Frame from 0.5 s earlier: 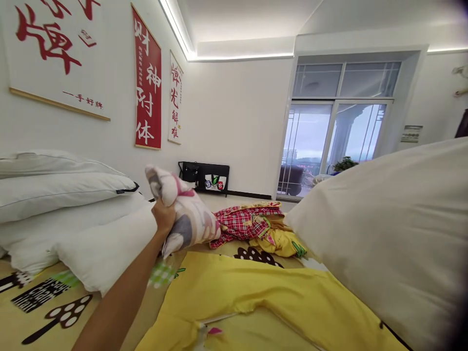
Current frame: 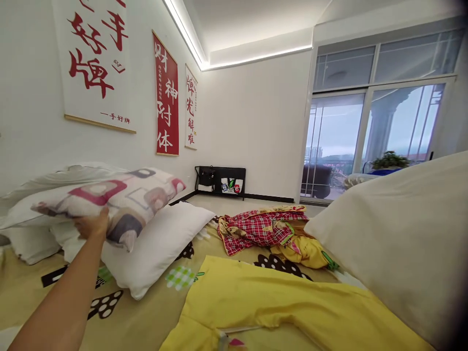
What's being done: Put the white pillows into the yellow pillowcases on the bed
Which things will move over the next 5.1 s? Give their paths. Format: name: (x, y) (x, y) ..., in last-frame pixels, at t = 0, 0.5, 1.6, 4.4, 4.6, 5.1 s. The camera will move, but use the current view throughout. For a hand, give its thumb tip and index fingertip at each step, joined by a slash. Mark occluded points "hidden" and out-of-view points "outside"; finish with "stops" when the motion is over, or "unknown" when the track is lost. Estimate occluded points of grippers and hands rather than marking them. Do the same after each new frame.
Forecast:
white pillow: hidden outside (330, 297) outside outside outside
yellow pillowcase: (271, 302) (271, 302) (271, 302) (271, 302) (238, 294) (229, 289)
pillow with gray and red square pattern: (121, 200) (142, 213) stops
left hand: (110, 204)/(99, 212) (246, 262)/(254, 270) (260, 282)/(267, 282) unknown

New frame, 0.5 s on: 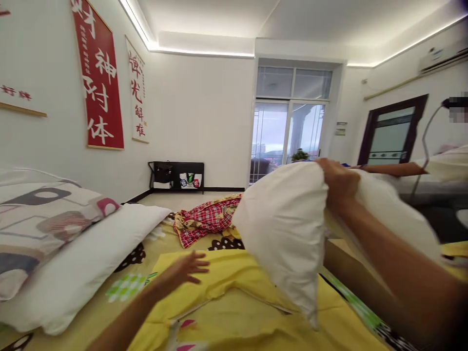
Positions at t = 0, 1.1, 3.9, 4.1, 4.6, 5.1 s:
white pillow: (314, 229) (256, 257) (301, 282) (298, 281) (295, 280) (291, 277)
yellow pillowcase: (227, 302) (227, 302) (227, 302) (185, 280) (182, 279) (166, 292)
left hand: (193, 250)/(203, 255) (209, 263)/(214, 261) unknown
right hand: (311, 165)/(314, 166) (260, 251)/(243, 227) (236, 295)/(235, 290) (223, 315)/(225, 309) (221, 304)/(213, 295) (199, 307)/(198, 303)

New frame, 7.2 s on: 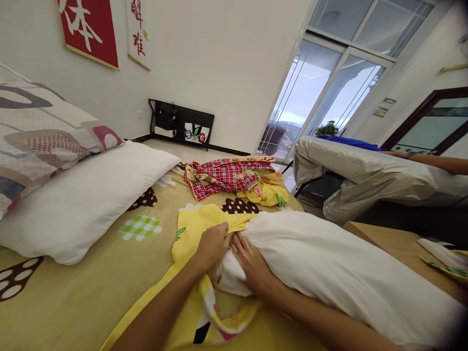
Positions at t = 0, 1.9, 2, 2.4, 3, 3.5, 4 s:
white pillow: (329, 268) hidden (359, 269) (320, 265) (325, 259) (323, 259) hidden
yellow pillowcase: (196, 263) (211, 268) (209, 261) (218, 242) (207, 237) (209, 232) (220, 253)
left hand: (229, 233)/(226, 237) (258, 326)/(247, 324) (259, 337)/(243, 329) (234, 303)/(224, 314) (244, 225)/(244, 224) (233, 252)/(229, 250) (267, 337)/(257, 337)

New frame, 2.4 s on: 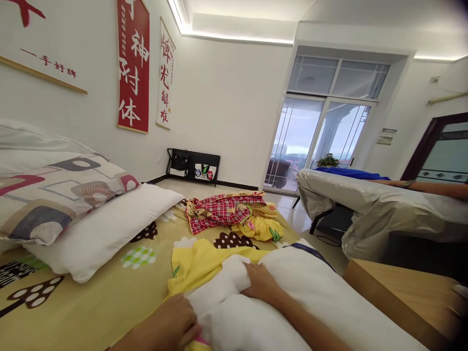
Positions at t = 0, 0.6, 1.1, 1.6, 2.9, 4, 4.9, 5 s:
white pillow: (300, 302) (293, 289) (295, 291) hidden hidden (306, 314) (290, 275) (285, 269)
yellow pillowcase: (196, 268) (193, 267) (194, 261) (194, 276) (176, 308) (206, 326) (206, 272) (204, 270)
left hand: (199, 325)/(190, 338) (223, 254)/(224, 254) (210, 280)/(208, 278) outside outside (185, 281)/(186, 270) (183, 247)/(183, 249) (182, 240)/(184, 242)
right hand: (244, 292)/(242, 263) (230, 320)/(215, 302) (242, 278)/(238, 261) unknown

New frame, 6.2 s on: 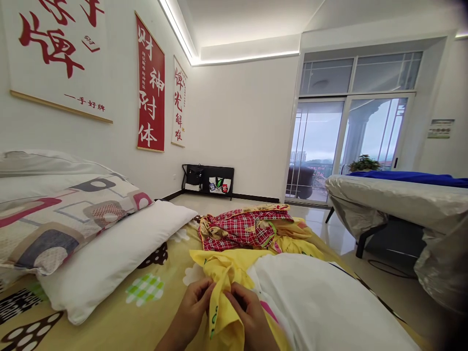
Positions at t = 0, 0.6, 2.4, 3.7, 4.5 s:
white pillow: (322, 302) (322, 302) (322, 302) (322, 302) outside
yellow pillowcase: (225, 291) (225, 289) (227, 292) (219, 295) (222, 323)
right hand: (224, 291)/(227, 305) (235, 282)/(232, 292) (220, 316)/(221, 311) (215, 320)/(206, 307) outside

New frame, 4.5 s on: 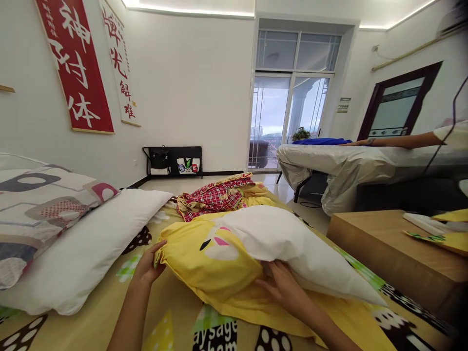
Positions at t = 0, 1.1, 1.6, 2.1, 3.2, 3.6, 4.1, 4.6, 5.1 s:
white pillow: (289, 249) (293, 219) (288, 224) (284, 264) (272, 244) (299, 258) (288, 291) (286, 273) (285, 277)
yellow pillowcase: (212, 263) (229, 252) (220, 258) (207, 294) (214, 281) (210, 288) (200, 282) (191, 277) (165, 302)
left hand: (172, 244)/(175, 237) (173, 241)/(179, 235) (168, 244)/(173, 239) (176, 257)/(177, 254) (164, 240)/(172, 241) (147, 244)/(153, 244) unknown
right hand: (259, 281)/(258, 264) (269, 239)/(272, 241) (282, 263)/(297, 271) unknown

